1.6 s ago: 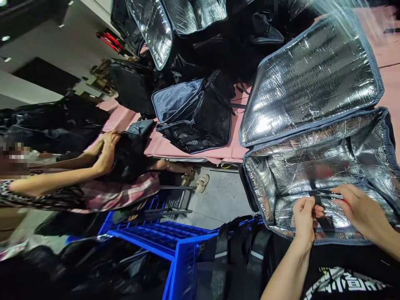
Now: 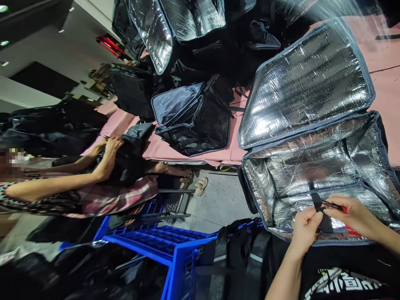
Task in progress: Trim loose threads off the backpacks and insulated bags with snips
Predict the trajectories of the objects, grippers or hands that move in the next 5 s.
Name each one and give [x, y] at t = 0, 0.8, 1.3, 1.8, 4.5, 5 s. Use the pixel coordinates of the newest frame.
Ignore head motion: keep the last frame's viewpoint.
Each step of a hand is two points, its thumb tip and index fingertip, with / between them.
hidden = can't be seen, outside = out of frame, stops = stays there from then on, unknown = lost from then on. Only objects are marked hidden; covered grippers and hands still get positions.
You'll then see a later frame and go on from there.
black insulated bag with silver lining: [317, 153] [317, 153] [317, 154] [317, 154] [301, 158] [308, 158]
red-handled thread snips: [339, 209] [343, 210] [350, 204] [343, 211] hidden hidden
left hand: [323, 214]/[331, 224] [327, 214]/[331, 228] [316, 211]/[326, 220] [317, 211]/[326, 221] [256, 212]/[254, 213] [264, 205]/[261, 219]
right hand: [324, 208]/[328, 214] [327, 205]/[332, 213] [339, 205]/[338, 197] [339, 212]/[337, 206] unknown

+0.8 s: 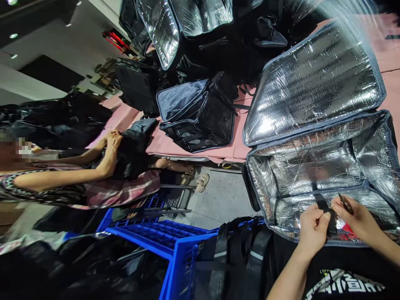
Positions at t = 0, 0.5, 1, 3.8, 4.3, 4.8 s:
black insulated bag with silver lining: [323, 152] [323, 154] [323, 153] [306, 157] [314, 157] [323, 153]
red-handled thread snips: [348, 211] [356, 205] [348, 212] hidden hidden [373, 106]
left hand: [332, 214]/[335, 228] [321, 211]/[331, 221] [321, 211]/[331, 221] [259, 210]/[256, 211] [269, 202]/[265, 216] [254, 174]/[262, 173]
right hand: [332, 205]/[337, 213] [344, 206]/[343, 197] [343, 212]/[341, 207] unknown

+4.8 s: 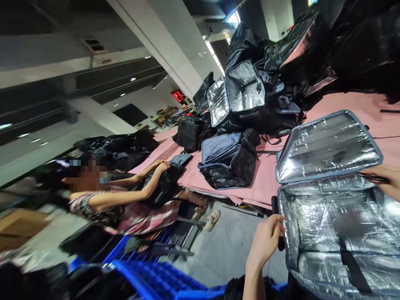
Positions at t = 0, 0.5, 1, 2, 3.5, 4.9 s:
black insulated bag with silver lining: [338, 212] [337, 204] [340, 203] [338, 201] [336, 206] [333, 205]
red-handled thread snips: [374, 177] [345, 167] [364, 162] [346, 166] [361, 191] hidden
left hand: [280, 223]/[286, 223] [324, 177]/[326, 177] [322, 176]/[325, 179] [322, 176]/[326, 175] [328, 191]/[332, 190] [331, 179]/[331, 183]
right hand: [372, 177]/[361, 169] [340, 169]/[343, 172] [350, 166]/[339, 170] [346, 167]/[340, 167] [343, 181]/[344, 191] unknown

